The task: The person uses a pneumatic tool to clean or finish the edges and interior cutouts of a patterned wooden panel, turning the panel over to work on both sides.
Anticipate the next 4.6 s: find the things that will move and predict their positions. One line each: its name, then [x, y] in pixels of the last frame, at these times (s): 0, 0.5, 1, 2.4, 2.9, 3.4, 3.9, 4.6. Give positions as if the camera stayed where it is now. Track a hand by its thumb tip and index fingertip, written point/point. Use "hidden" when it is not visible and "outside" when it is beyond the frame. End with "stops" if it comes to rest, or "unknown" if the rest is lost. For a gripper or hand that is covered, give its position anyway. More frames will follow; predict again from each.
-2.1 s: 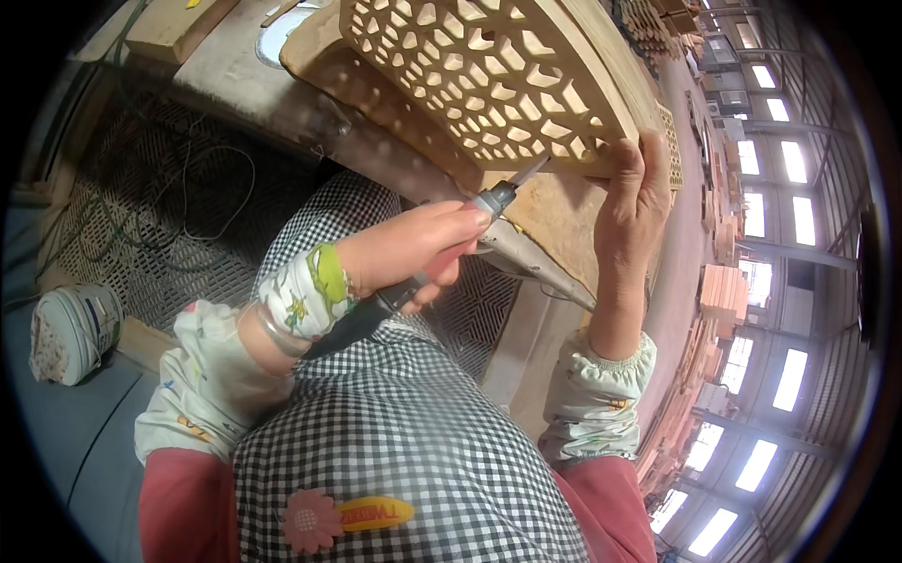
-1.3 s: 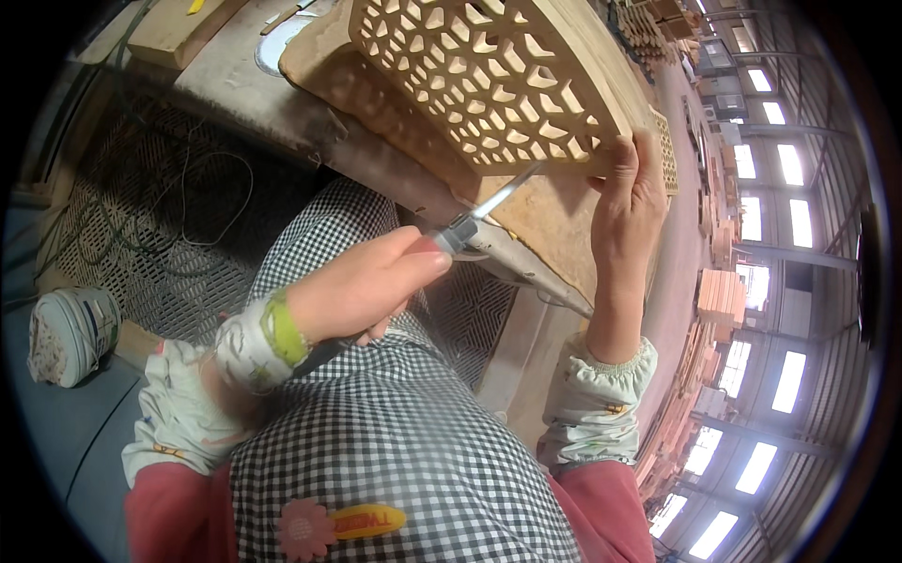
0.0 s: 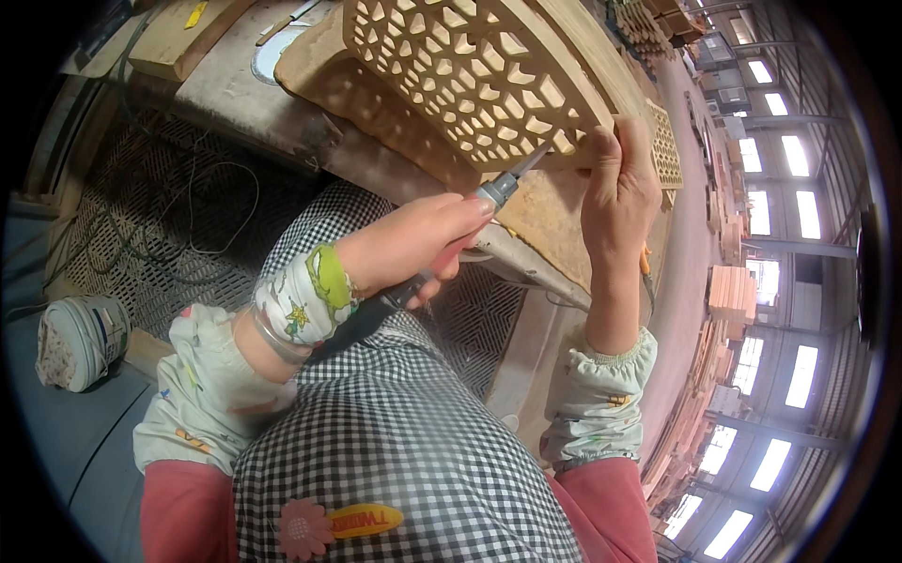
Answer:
red and grey pneumatic file tool: [457, 236] [458, 233] [435, 260] [483, 256] [488, 244] [400, 290] [401, 259] [446, 231]
left hand: [482, 197]/[469, 241] [484, 207]/[466, 245] [448, 250]/[431, 279] [503, 235]/[489, 279] [509, 226]/[491, 270] [413, 287]/[401, 304] [417, 236]/[415, 263] [465, 193]/[460, 234]
right hand: [598, 123]/[600, 133] [598, 119]/[599, 133] [612, 136]/[618, 138] [622, 145]/[615, 154] [608, 149]/[610, 159] [605, 135]/[610, 133] [598, 128]/[604, 116] [586, 123]/[586, 112]

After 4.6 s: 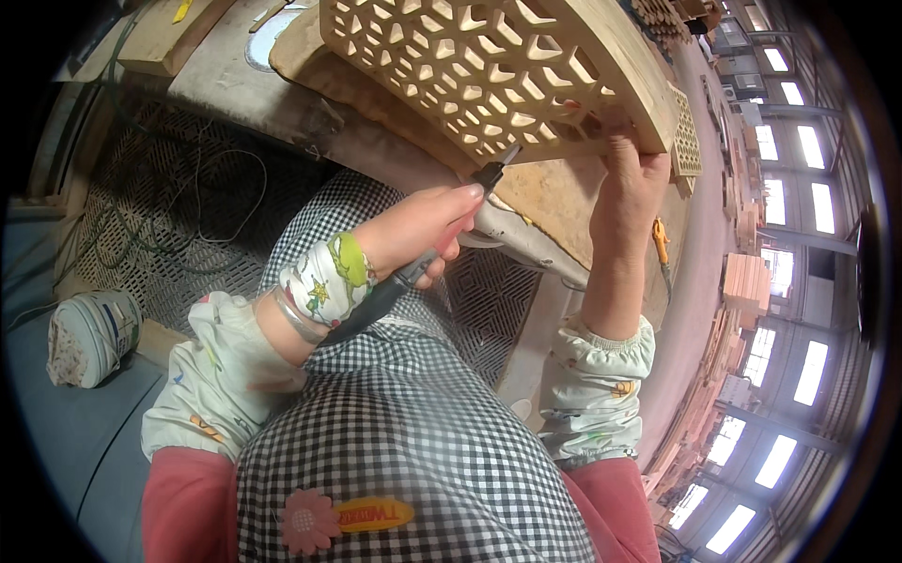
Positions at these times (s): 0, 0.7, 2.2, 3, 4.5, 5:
wooden lattice panel: [482, 65] [479, 64] [497, 70] [499, 70] [484, 64] [471, 51]
red and grey pneumatic file tool: [451, 228] [409, 249] [401, 245] [442, 207] [414, 211] [402, 225]
left hand: [471, 187]/[467, 231] [424, 215]/[422, 251] [424, 214]/[414, 250] [463, 171]/[453, 210] [430, 211]/[403, 219] [411, 226]/[391, 229]
right hand: [605, 114]/[604, 100] [626, 108]/[609, 83] [624, 85]/[594, 72] [625, 77]/[595, 66] [631, 92]/[601, 75] [656, 96]/[590, 64]

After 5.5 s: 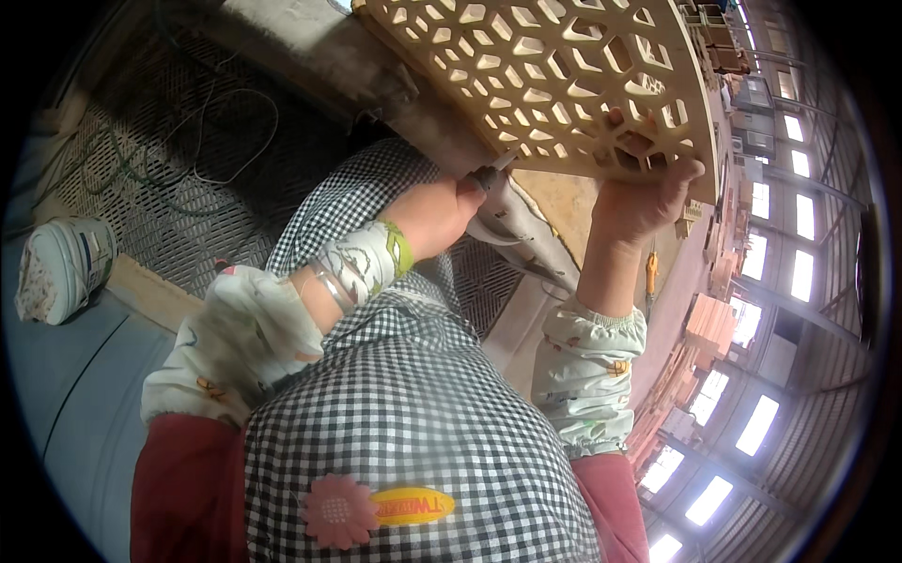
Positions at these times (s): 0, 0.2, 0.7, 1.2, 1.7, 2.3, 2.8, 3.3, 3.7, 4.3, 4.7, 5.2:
wooden lattice panel: [552, 73] [561, 79] [563, 80] [562, 81] [569, 77] [555, 81] [561, 71] [566, 74] [569, 73] [580, 69] [585, 73] [622, 83]
red and grey pneumatic file tool: [469, 191] [465, 201] [433, 231] [458, 222] [439, 235] [455, 254] [449, 260] [499, 273] [509, 271] [504, 292] [549, 258] [447, 275]
left hand: [481, 189]/[459, 190] [482, 204]/[461, 214] [443, 223]/[425, 241] [476, 193]/[463, 233] [456, 214]/[443, 248] [473, 223]/[464, 259] [463, 245]/[451, 275] [514, 243]/[509, 286] [531, 236]/[520, 280] [522, 267]/[511, 302] [561, 253]/[541, 286] [465, 261]/[450, 277]
right hand: [710, 172]/[655, 115] [712, 179]/[660, 119] [709, 178]/[660, 119] [706, 176]/[662, 120] [703, 173]/[663, 126] [698, 187]/[674, 141] [695, 173]/[675, 137] [686, 188]/[674, 135] [686, 184]/[680, 143] [705, 188]/[686, 121] [699, 197]/[690, 125] [733, 175]/[719, 144]

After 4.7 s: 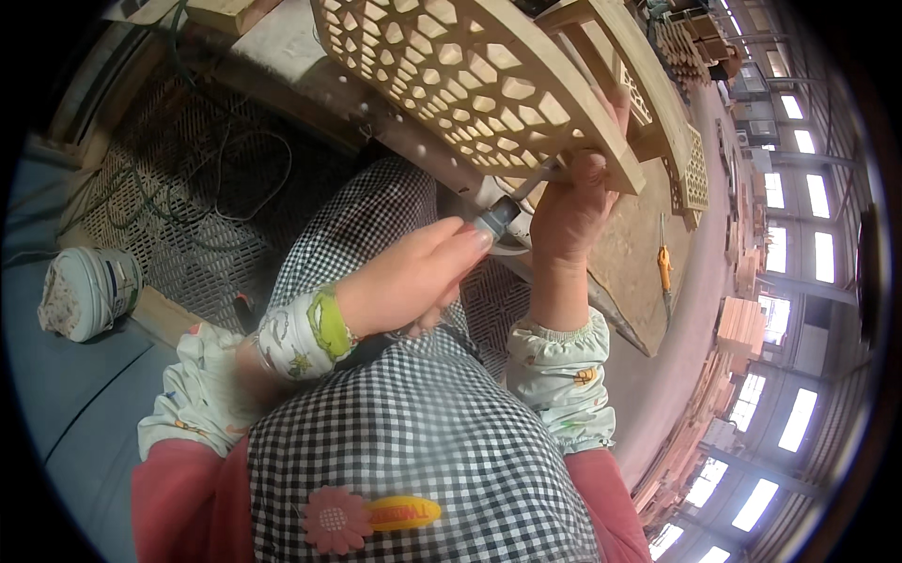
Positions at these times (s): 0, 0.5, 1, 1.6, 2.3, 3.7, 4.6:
wooden lattice panel: [462, 79] [527, 78] [521, 89] [521, 91] [519, 94] [502, 77] [496, 83]
red and grey pneumatic file tool: [468, 242] [398, 273] [444, 239] [419, 242] [415, 239] [374, 233] [400, 222]
left hand: [474, 235]/[468, 269] [409, 258]/[404, 276] [458, 206]/[457, 244] [434, 223]/[425, 253] [429, 225]/[419, 251] [380, 240]/[372, 245] [410, 212]/[408, 238]
right hand: [591, 152]/[591, 94] [658, 131]/[644, 108] [638, 139]/[627, 112] [645, 130]/[626, 101] [639, 129]/[624, 103] [606, 95]/[643, 103] [603, 108]/[635, 148]

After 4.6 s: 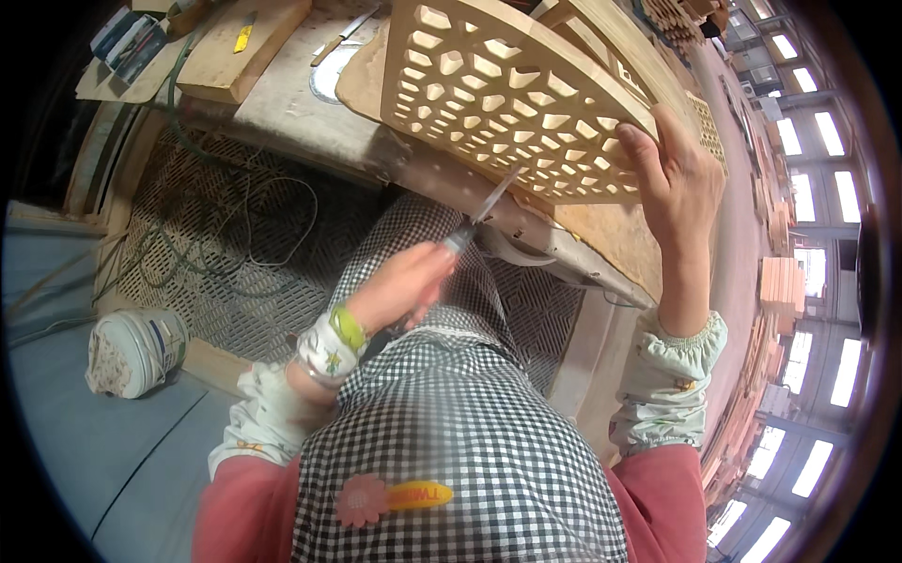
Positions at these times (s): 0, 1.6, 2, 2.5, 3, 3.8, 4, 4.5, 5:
wooden lattice panel: [510, 113] [520, 117] [600, 131] [586, 136] [590, 133] [587, 134] [592, 136] [572, 123] [611, 142]
red and grey pneumatic file tool: [441, 259] [441, 241] [417, 265] [446, 208] [448, 218] [470, 240] [413, 277] [393, 271] [393, 278]
left hand: [449, 249]/[451, 272] [453, 245]/[442, 253] [427, 274]/[414, 275] [455, 211]/[444, 215] [455, 225]/[438, 225] [478, 212]/[487, 241] [428, 262]/[423, 271] [399, 271]/[393, 275] [401, 273]/[396, 276]
right hand: [619, 123]/[654, 153] [621, 148]/[656, 176] [689, 168]/[700, 159] [673, 160]/[682, 176] [670, 154]/[679, 169] [658, 160]/[678, 177] [677, 162]/[708, 156] [650, 202]/[655, 190] [691, 189]/[698, 172]

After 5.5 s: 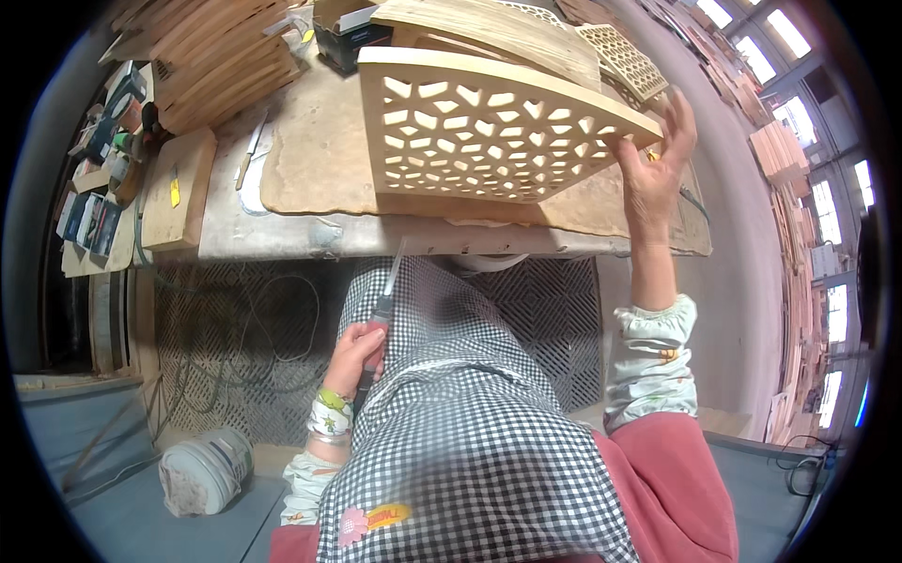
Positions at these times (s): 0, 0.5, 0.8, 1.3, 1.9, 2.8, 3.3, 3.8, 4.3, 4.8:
wooden lattice panel: [493, 134] [479, 118] [492, 108] [478, 128] [473, 139] [469, 144] [486, 147] [484, 98] [569, 174] [577, 190]
red and grey pneumatic file tool: [375, 335] [368, 336] [369, 334] [372, 335] [367, 332] [377, 327] [372, 330] [375, 330] [368, 335] [291, 226]
left hand: [378, 330]/[380, 333] [371, 327]/[375, 331] [371, 327]/[375, 332] [375, 329]/[378, 332] [366, 327]/[372, 333] [379, 322]/[382, 329] [374, 325]/[378, 330] [375, 326]/[377, 329] [371, 324]/[377, 328] [303, 233]/[284, 223]
right hand: [607, 127]/[636, 95] [591, 147]/[592, 127] [598, 138]/[600, 115] [541, 112]/[545, 90] [576, 162]/[579, 139] [583, 172]/[583, 154] [587, 176]/[607, 143] [584, 129]/[582, 105] [642, 202]/[651, 184] [660, 220]/[664, 195]

